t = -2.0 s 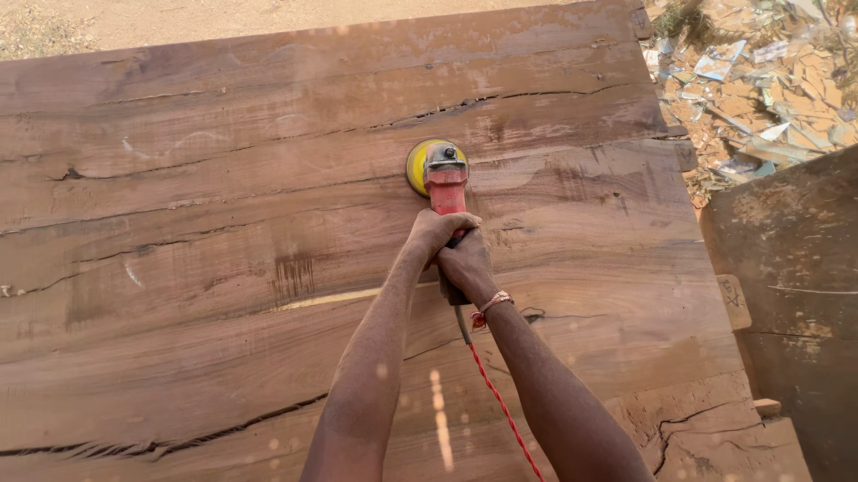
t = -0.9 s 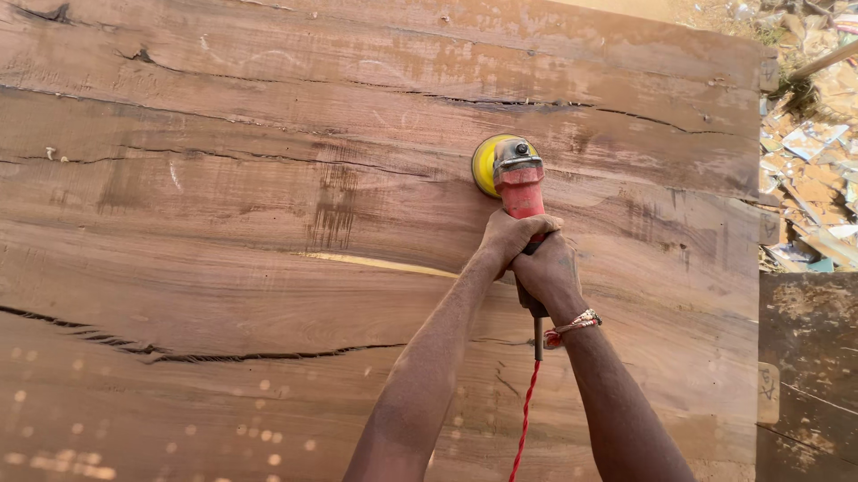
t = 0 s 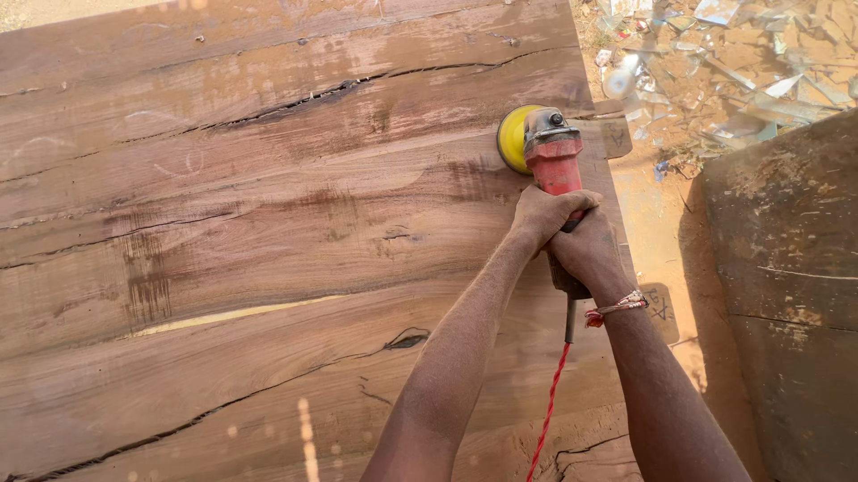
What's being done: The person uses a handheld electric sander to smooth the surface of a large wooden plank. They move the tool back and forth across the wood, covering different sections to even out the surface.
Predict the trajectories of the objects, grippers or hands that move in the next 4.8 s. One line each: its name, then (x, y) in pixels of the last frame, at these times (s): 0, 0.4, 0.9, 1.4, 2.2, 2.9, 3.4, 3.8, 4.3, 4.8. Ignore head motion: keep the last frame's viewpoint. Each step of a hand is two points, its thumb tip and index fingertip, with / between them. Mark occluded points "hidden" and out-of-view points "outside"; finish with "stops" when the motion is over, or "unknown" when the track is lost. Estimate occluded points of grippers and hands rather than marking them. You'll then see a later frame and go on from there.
red electric sander with yellow disc: (555, 169) (632, 181) (688, 139) (694, 264) (528, 228) (290, 221) (455, 197) (512, 197) (602, 209) (597, 229)
left hand: (594, 202)/(577, 202) (658, 219)/(632, 223) (722, 177)/(692, 186) (727, 307)/(674, 284) (557, 261)/(534, 256) (340, 229)/(339, 239) (490, 223)/(479, 224) (547, 225)/(524, 224) (639, 244)/(601, 235) (633, 269)/(588, 254)
right hand: (539, 236)/(560, 226) (594, 237)/(611, 239) (654, 205)/(668, 207) (656, 317)/(676, 316) (508, 282)/(531, 276) (330, 288)/(346, 248) (450, 272)/(479, 241) (501, 271)/(530, 243) (580, 281)/(612, 258) (565, 287)/(589, 274)

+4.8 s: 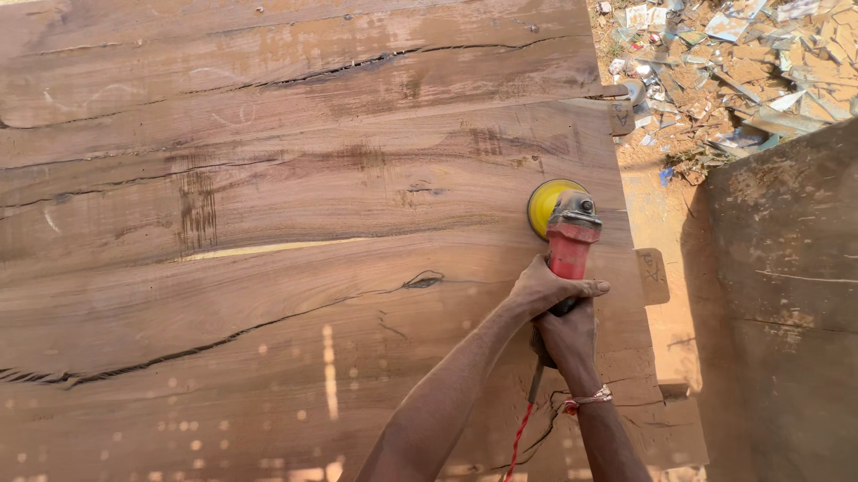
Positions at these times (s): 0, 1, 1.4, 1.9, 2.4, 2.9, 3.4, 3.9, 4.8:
red electric sander with yellow disc: (568, 248) (543, 262) (546, 258) (471, 243) (535, 244) (319, 274) (421, 267) (341, 277) (59, 260)
left hand: (599, 290)/(564, 272) (579, 295)/(540, 282) (573, 300)/(535, 277) (511, 263)/(487, 262) (560, 284)/(523, 263) (362, 286)/(350, 286) (453, 294)/(435, 286) (373, 306)/(357, 294) (103, 273)/(116, 273)
right hand: (531, 303)/(559, 292) (530, 320)/(554, 316) (517, 317)/(536, 313) (470, 305)/(495, 289) (505, 300)/(524, 301) (344, 340)/(365, 311) (411, 326)/(438, 317) (326, 345)/(354, 336) (66, 333)/(103, 318)

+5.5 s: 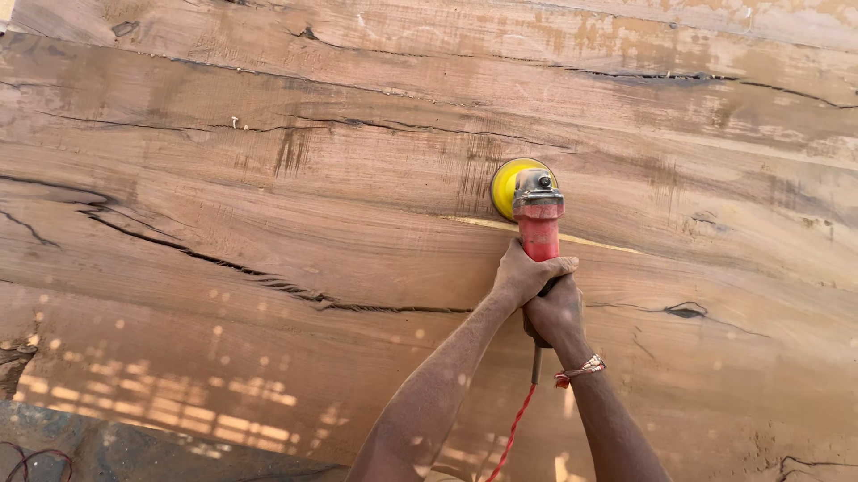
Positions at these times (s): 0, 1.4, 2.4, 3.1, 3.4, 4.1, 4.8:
red electric sander with yellow disc: (538, 225) (496, 133) (674, 155) (776, 192) (734, 162) (815, 235) (815, 252)
left hand: (573, 265)/(534, 247) (537, 172)/(520, 172) (712, 206)/(680, 201) (788, 256)/(753, 239) (757, 215)/(726, 205) outside/(789, 259) outside/(813, 283)
right hand: (515, 288)/(539, 281) (483, 207)/(493, 215) (636, 224)/(645, 236) (690, 251)/(701, 258) (665, 227)/(677, 232) (774, 301)/(782, 309) (779, 318)/(787, 318)

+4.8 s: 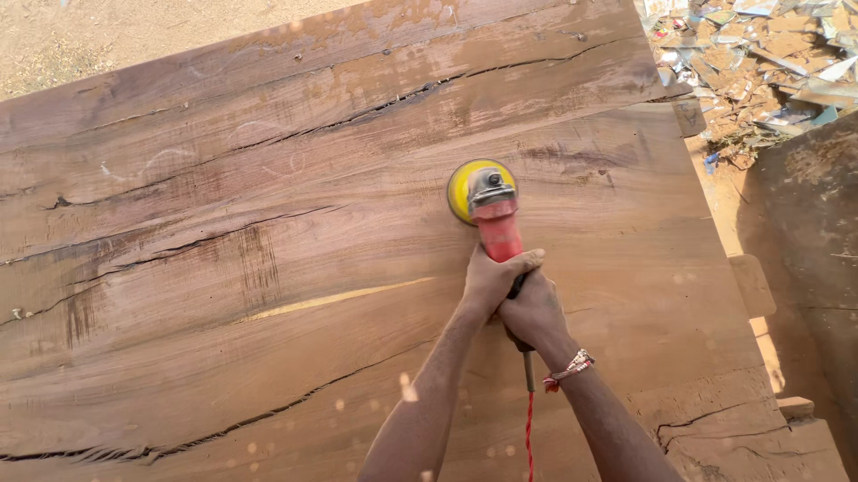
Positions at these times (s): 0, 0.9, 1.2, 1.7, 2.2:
red electric sander with yellow disc: (497, 226) (668, 218) (585, 236) (649, 165) (738, 288)
left hand: (538, 252)/(517, 249) (706, 263)/(658, 243) (631, 268)/(596, 258) (694, 200)/(653, 200) (778, 341)/(706, 300)
right hand: (495, 291)/(510, 286) (630, 284)/(651, 282) (573, 303)/(593, 299) (627, 239)/(644, 235) (687, 341)/(703, 342)

